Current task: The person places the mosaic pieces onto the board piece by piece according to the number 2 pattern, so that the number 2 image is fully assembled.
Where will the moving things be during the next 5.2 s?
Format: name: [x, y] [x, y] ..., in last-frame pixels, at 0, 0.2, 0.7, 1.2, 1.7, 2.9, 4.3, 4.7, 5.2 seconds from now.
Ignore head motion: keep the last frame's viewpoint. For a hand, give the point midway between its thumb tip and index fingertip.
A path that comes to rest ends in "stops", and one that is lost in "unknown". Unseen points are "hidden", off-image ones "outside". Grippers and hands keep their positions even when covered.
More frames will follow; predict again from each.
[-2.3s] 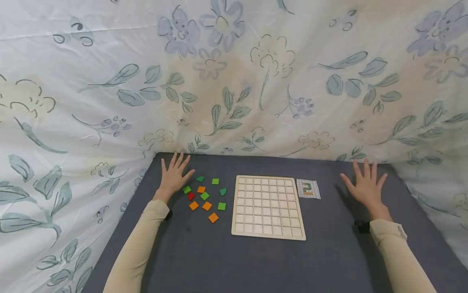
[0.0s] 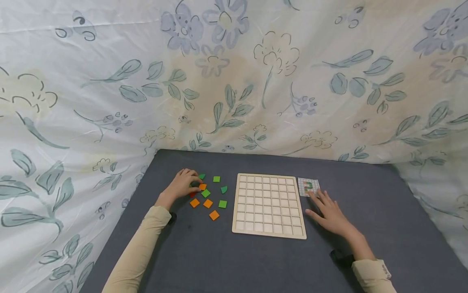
orange square mosaic tile: [203, 187] [203, 187] [203, 186] [208, 182] [218, 180] [239, 182] [256, 185] stops
left hand: [203, 188] [202, 188] [203, 187] [208, 184] [218, 183] [239, 184] [257, 186] stops
right hand: [310, 203] [307, 206] [301, 212] [301, 214] unknown

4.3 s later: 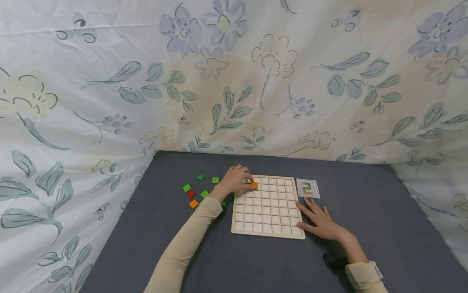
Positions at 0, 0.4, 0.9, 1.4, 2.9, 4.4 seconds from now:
left hand: [255, 187] [258, 188] [259, 188] [255, 186] [227, 181] [216, 182]

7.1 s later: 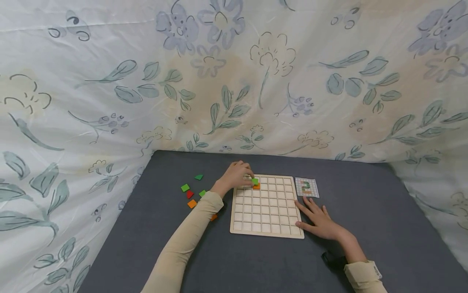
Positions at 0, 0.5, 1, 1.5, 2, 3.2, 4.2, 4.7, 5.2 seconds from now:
light green square mosaic tile: [255, 181] [261, 183] [265, 185] stops
left hand: [256, 183] [262, 185] [266, 186] [265, 187] [265, 188] [262, 185] [242, 179] [231, 179] [221, 178]

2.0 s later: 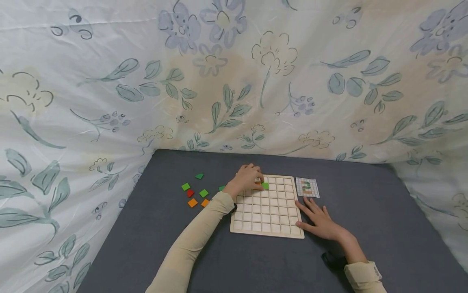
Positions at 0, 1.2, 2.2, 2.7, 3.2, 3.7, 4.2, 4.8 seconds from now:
left hand: [266, 188] [263, 185] [243, 179] [232, 178] [221, 177] [214, 178] [208, 177] [204, 177]

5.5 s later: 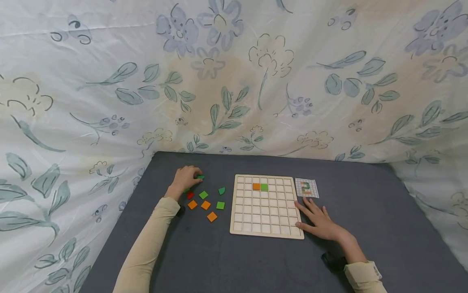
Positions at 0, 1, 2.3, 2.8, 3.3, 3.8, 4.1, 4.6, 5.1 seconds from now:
dark green cut-corner mosaic tile: [201, 177] [214, 174] [236, 177] [244, 179] [254, 181] [261, 184] [265, 185] [270, 187] [272, 188]
left hand: [203, 179] [216, 176] [237, 177] [247, 179] [256, 182] [264, 184] [267, 185] [273, 188] [275, 189]

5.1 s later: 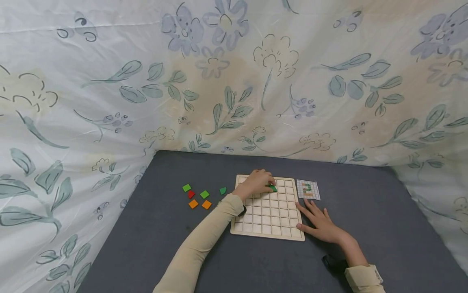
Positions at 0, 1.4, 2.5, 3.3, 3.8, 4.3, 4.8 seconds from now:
left hand: [276, 190] [267, 184] [249, 182] [232, 182] [221, 183] [208, 184] [196, 187]

